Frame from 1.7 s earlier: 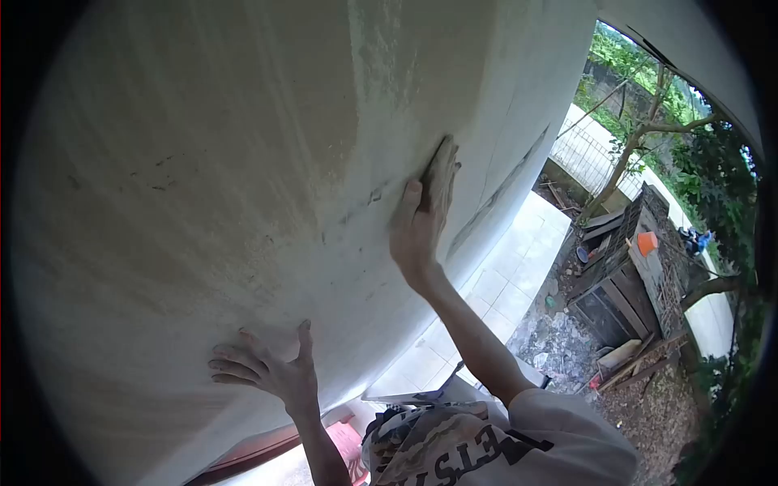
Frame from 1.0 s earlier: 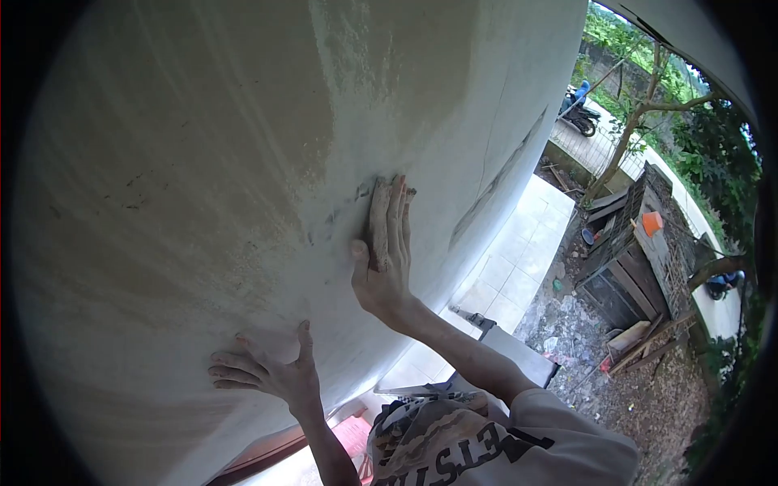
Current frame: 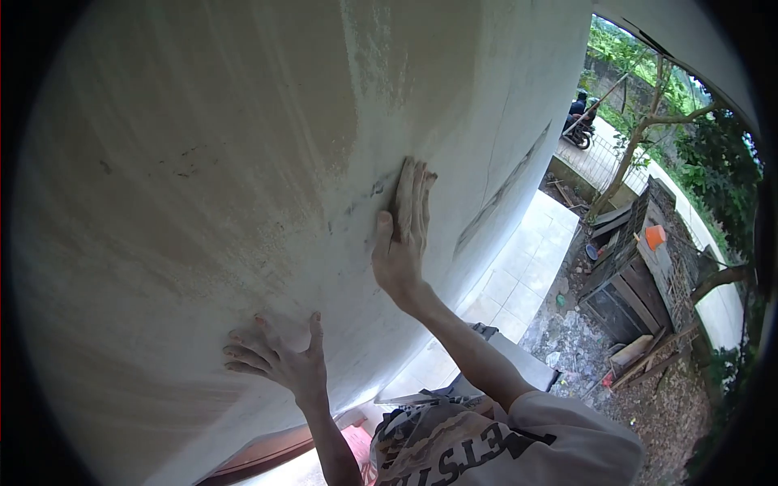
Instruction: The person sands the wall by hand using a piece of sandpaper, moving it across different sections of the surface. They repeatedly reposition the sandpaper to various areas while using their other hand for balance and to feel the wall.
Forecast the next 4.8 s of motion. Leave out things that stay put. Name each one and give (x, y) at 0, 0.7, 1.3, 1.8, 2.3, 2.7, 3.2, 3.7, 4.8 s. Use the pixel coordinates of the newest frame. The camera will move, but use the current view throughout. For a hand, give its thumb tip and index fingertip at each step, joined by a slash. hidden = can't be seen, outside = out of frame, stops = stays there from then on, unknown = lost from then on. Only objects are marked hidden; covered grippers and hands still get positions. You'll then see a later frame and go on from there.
folded piece of sandpaper: (410, 198) (368, 260) (338, 291) (331, 322) (332, 330) (292, 269) (274, 274) (286, 258) (216, 311)
right hand: (386, 208)/(409, 168) (346, 278)/(358, 236) (318, 310)/(320, 275) (318, 335)/(313, 311) (319, 346)/(312, 324) (270, 289)/(274, 238) (251, 297)/(253, 242) (260, 289)/(262, 237) (206, 339)/(188, 300)

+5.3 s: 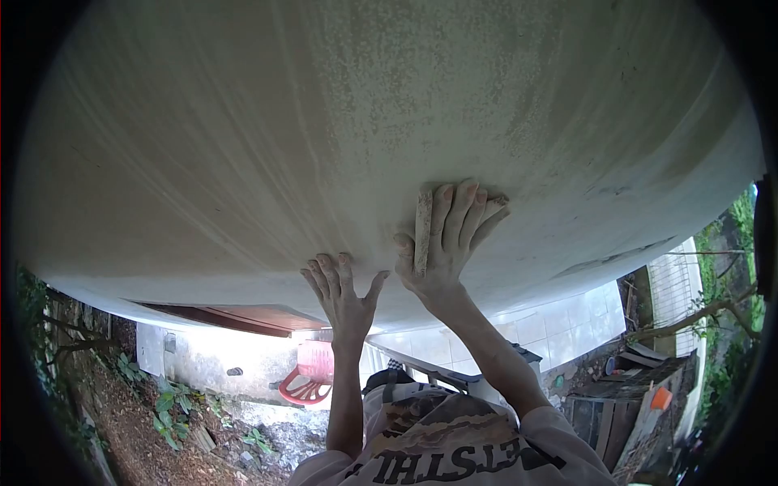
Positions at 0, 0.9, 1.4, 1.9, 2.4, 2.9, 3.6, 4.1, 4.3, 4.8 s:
folded piece of sandpaper: (450, 221) (391, 268) (382, 262) (369, 249) (370, 208) (372, 198) (388, 244) (474, 210) (428, 265) (421, 265)
right hand: (393, 234)/(428, 188) (360, 277)/(373, 250) (351, 273)/(362, 248) (340, 263)/(343, 235) (317, 227)/(331, 176) (323, 221)/(337, 165) (350, 258)/(362, 224) (418, 227)/(460, 172) (389, 268)/(406, 245) (380, 276)/(400, 246)

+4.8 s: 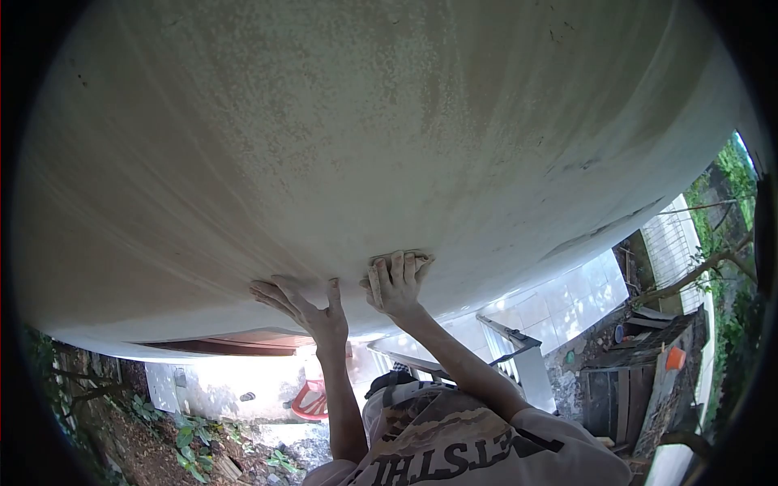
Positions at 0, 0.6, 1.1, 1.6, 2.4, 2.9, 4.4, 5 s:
folded piece of sandpaper: (396, 270) (386, 278) (375, 261) (366, 241) (325, 250) (307, 254) (398, 271) (415, 278)
right hand: (359, 286)/(371, 254) (355, 291)/(355, 269) (336, 282)/(351, 246) (315, 269)/(328, 216) (291, 270)/(286, 233) (277, 279)/(270, 236) (367, 282)/(375, 261) (377, 283)/(408, 258)

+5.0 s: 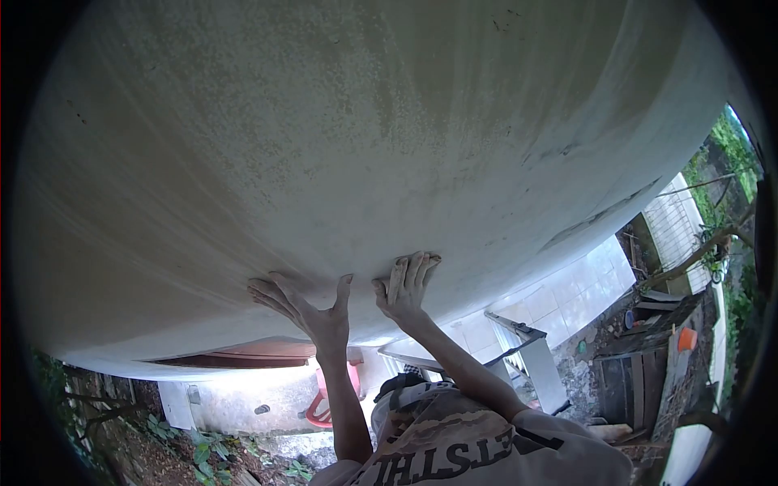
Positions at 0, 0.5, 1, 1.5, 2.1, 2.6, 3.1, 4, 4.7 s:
folded piece of sandpaper: (411, 273) (426, 258) (541, 203) (610, 154) (579, 166) (615, 138) (624, 110) (598, 114) (526, 150)
left hand: (349, 278)/(269, 272) (355, 274)/(276, 274) (361, 274)/(285, 272) unknown
right hand: (376, 282)/(402, 255) (395, 266)/(433, 239) (521, 189)/(550, 181) (607, 136)/(624, 137) (559, 146)/(599, 140) (601, 120)/(630, 114) (608, 93)/(638, 80) (562, 107)/(601, 66) (464, 158)/(518, 101)

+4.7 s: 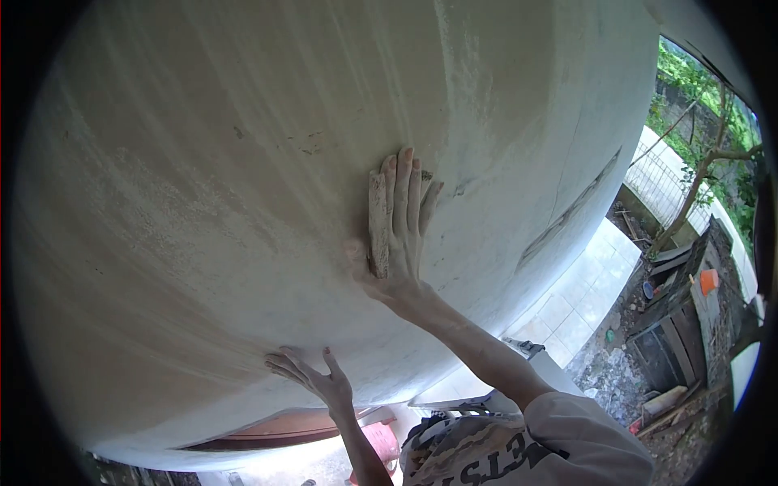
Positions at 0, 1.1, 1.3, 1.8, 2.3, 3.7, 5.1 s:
folded piece of sandpaper: (391, 216) (309, 328) (319, 330) (321, 331) (330, 337) (311, 323) (189, 315)
left hand: (325, 350)/(280, 348) (400, 348)/(343, 334) (370, 329)/(313, 323) (351, 320)/(310, 319) (351, 330)/(323, 324) (333, 322)/(313, 303) (217, 307)/(172, 290)
right hand: (343, 242)/(372, 179) (315, 345)/(289, 325) (329, 348)/(303, 330) (389, 315)/(383, 297) (383, 309)/(404, 271) (377, 309)/(397, 271) (365, 296)/(374, 255)

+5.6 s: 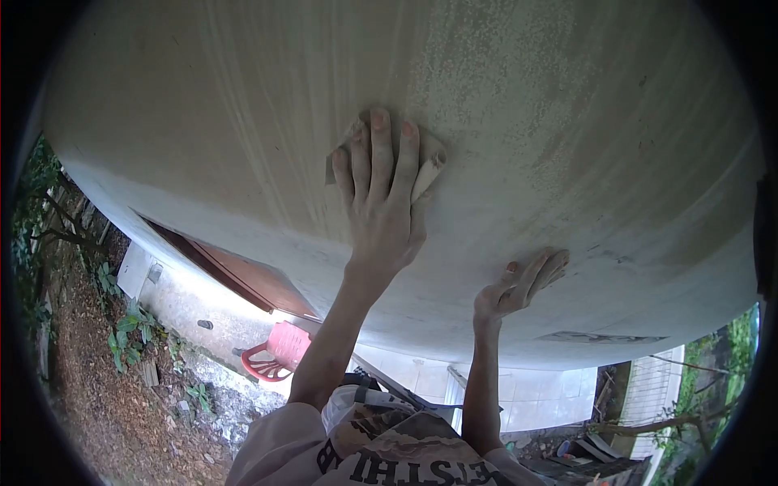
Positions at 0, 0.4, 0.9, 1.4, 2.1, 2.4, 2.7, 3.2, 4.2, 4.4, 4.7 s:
folded piece of sandpaper: (385, 158) (387, 251) (393, 254) (388, 238) (390, 253) (384, 110) (387, 254) (392, 244) (397, 126) (391, 232) (386, 242)
left hand: (421, 181)/(396, 123) (410, 262)/(397, 235) (413, 267)/(411, 241) (410, 255)/(399, 223) (410, 263)/(402, 235) (422, 160)/(408, 87) (409, 266)/(394, 240) (411, 261)/(413, 233) (427, 162)/(429, 95) (410, 247)/(411, 214) (409, 257)/(397, 224)

